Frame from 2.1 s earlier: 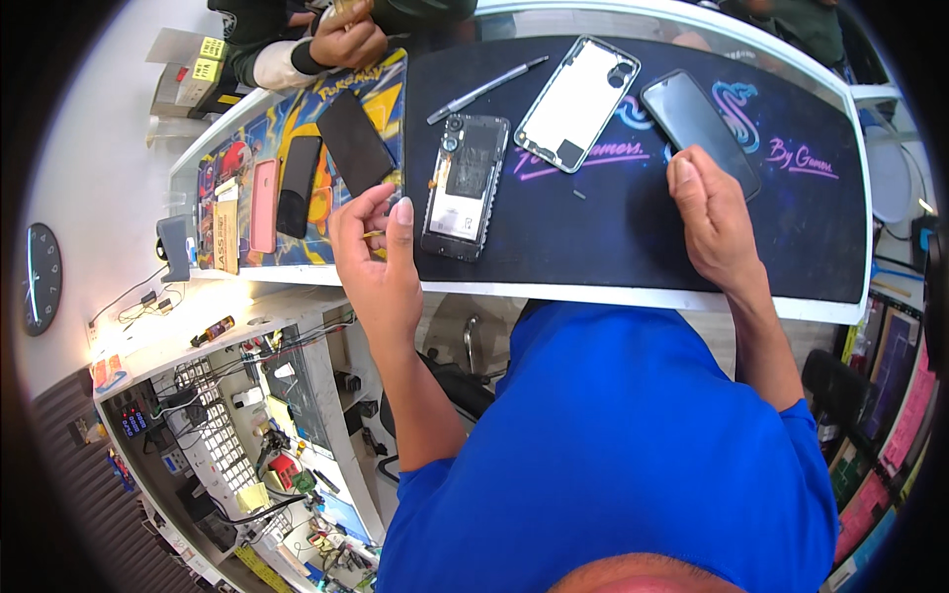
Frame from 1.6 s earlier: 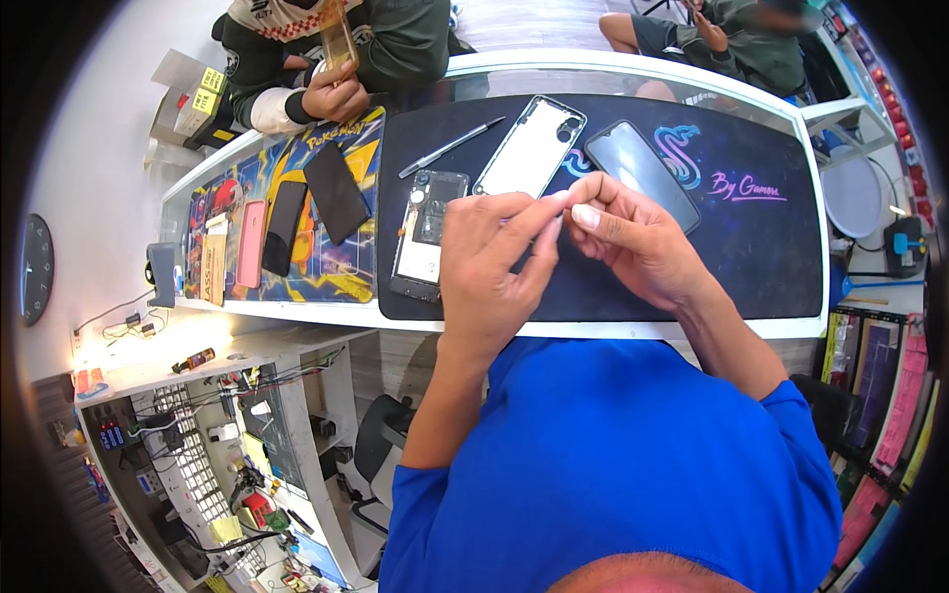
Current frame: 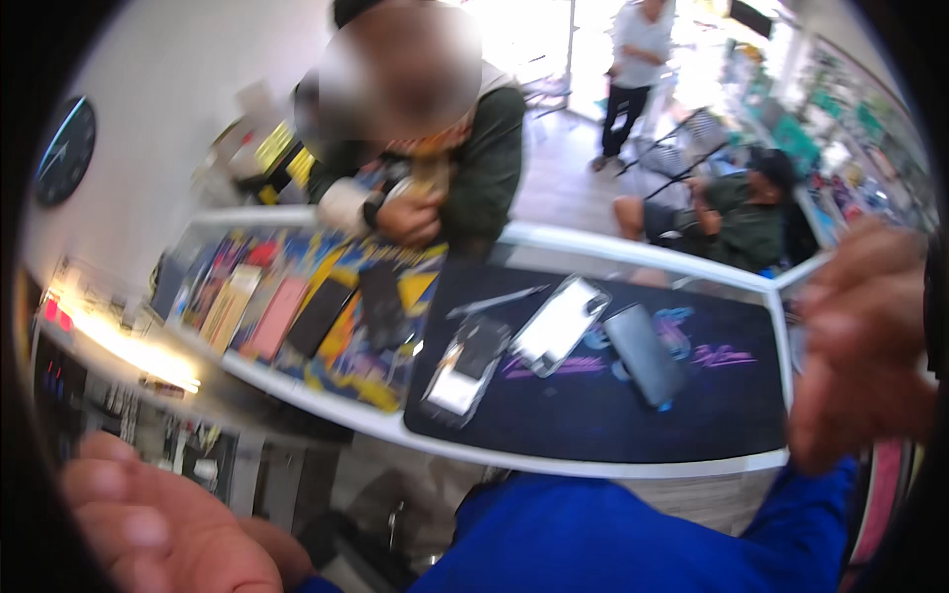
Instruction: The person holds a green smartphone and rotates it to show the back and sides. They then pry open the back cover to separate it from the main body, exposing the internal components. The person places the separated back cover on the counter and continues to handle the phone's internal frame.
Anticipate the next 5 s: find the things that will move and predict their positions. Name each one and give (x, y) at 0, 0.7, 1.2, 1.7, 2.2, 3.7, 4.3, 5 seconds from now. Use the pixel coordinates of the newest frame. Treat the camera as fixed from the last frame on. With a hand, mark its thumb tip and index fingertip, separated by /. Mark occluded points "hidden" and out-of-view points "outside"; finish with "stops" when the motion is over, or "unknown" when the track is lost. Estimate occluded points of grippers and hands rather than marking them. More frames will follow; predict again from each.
opened smartphone body with exposed internals: (466, 371) (466, 371) (466, 371) (466, 371) (466, 371) (472, 364) (473, 357) (486, 337)
left hand: outside/(132, 522) (308, 409)/(302, 378) (397, 538)/(400, 529) (542, 588)/(536, 583) outside (480, 433)/(486, 422) (473, 421)/(483, 408) (522, 372)/(525, 363)
right hand: (743, 333)/(779, 268) (580, 440)/(567, 431) (554, 434)/(553, 429) (544, 421)/(554, 419) (545, 415)/(579, 423) (550, 395)/(556, 394) (558, 333)/(563, 329) (602, 335)/(604, 332)

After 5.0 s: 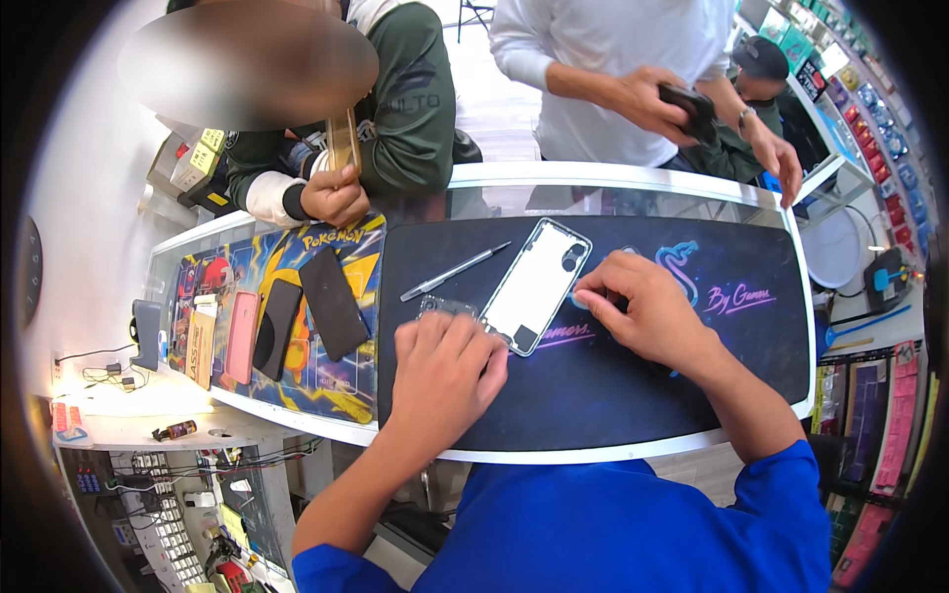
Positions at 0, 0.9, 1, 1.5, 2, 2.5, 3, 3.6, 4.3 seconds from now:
opened smartphone body with exposed internals: (443, 329) (435, 357) (432, 358) (416, 356) (408, 356) (411, 354) (413, 352) (414, 349) (419, 359)
phone back cover with white inner side: (535, 286) (530, 296) (526, 303) (519, 315) (533, 312) stops
silver pen-like tool: (455, 271) (455, 271) (455, 271) (455, 271) (455, 271) (451, 276) (443, 259) (626, 228) (666, 243)
left hand: (496, 357)/(496, 350) (458, 400)/(396, 340) (449, 401)/(395, 344) (434, 390)/(374, 337) (426, 389)/(365, 337) (429, 387)/(364, 337) (432, 384)/(369, 336) (435, 377)/(379, 335) (544, 358)/(493, 281)
right hand: (585, 301)/(588, 294) (548, 247)/(538, 226) (544, 254)/(533, 238) (527, 263)/(524, 262) (527, 259)/(520, 257) (460, 280)/(450, 257) (457, 266)/(461, 250) (628, 247)/(628, 232) (662, 251)/(659, 245)

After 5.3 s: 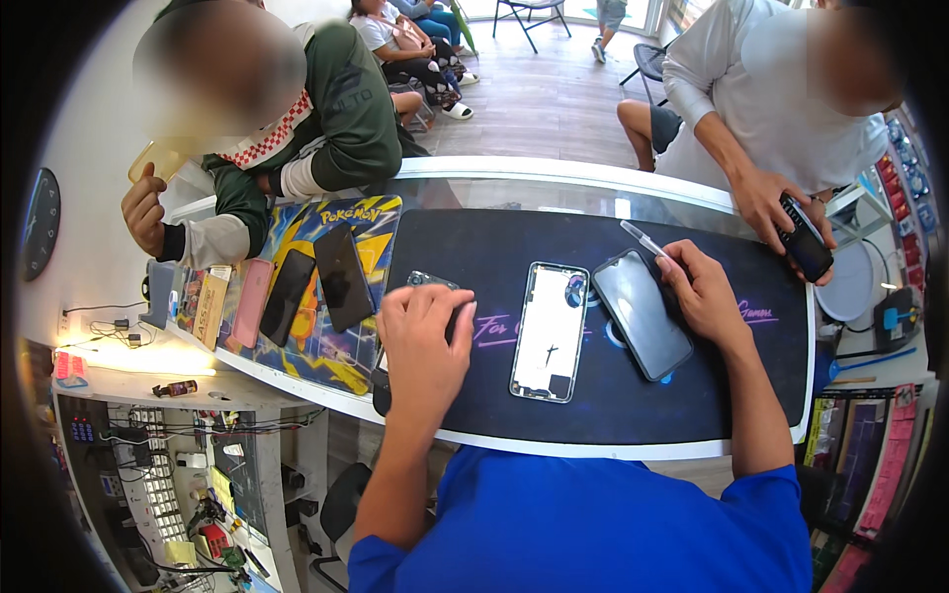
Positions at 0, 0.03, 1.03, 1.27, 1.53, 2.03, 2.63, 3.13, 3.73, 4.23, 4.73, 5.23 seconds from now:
opened smartphone body with exposed internals: (412, 319) (412, 319) (397, 329) (394, 331) (403, 326) (417, 325) (409, 326) (426, 318) (444, 316) (437, 318) (429, 326) (428, 320)
silver pen-like tool: (657, 251) (656, 249) (655, 249) (639, 249) (643, 251) (651, 246) (674, 231) (676, 212) (704, 213) (729, 214) (711, 206) (488, 381)
left hand: (469, 313)/(467, 296) (472, 307)/(469, 291) (475, 279)/(471, 274) (487, 296)/(482, 289) (483, 298)/(476, 294) (551, 342)/(553, 329) (502, 338)/(465, 308) (452, 346)/(386, 312) (446, 333)/(398, 310) (424, 338)/(412, 321) (415, 347)/(404, 333) (391, 449)/(394, 434)
right hand: (664, 262)/(665, 262) (664, 261)/(666, 262) (662, 260)/(663, 258) (657, 261)/(655, 259) (654, 261)/(652, 258) (661, 259)/(659, 258) (679, 241)/(678, 253) (685, 227)/(678, 233) (695, 211)/(689, 209) (704, 200)/(700, 210) (651, 205)/(642, 215) (476, 346)/(457, 376)

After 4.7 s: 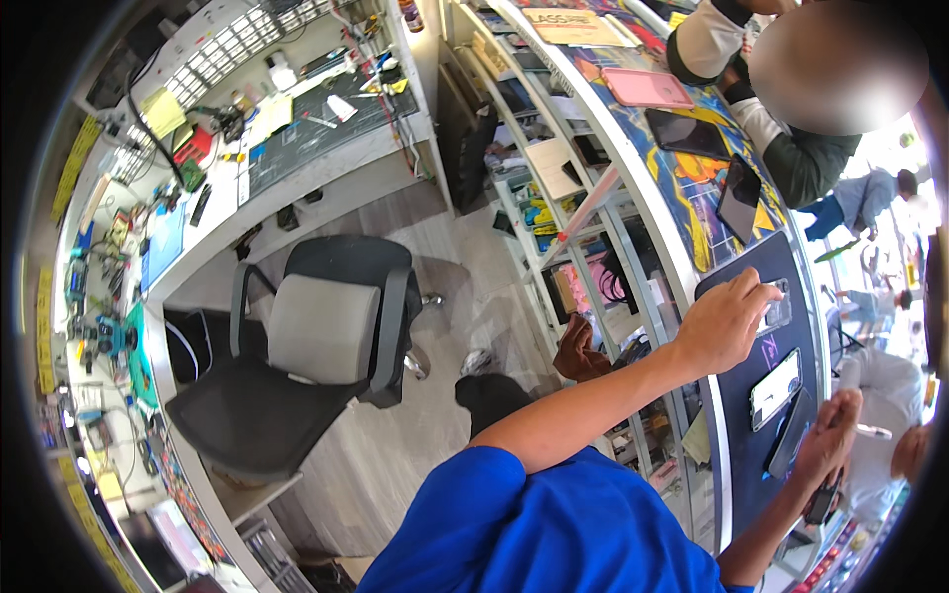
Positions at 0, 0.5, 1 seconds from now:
silver pen-like tool: (864, 430) (775, 381) (739, 339)
left hand: (761, 309)/(773, 297) (554, 306)/(565, 299) (436, 271)/(443, 266)
right hand: (852, 402)/(845, 400) (799, 361)/(759, 354) (772, 338)/(737, 326)

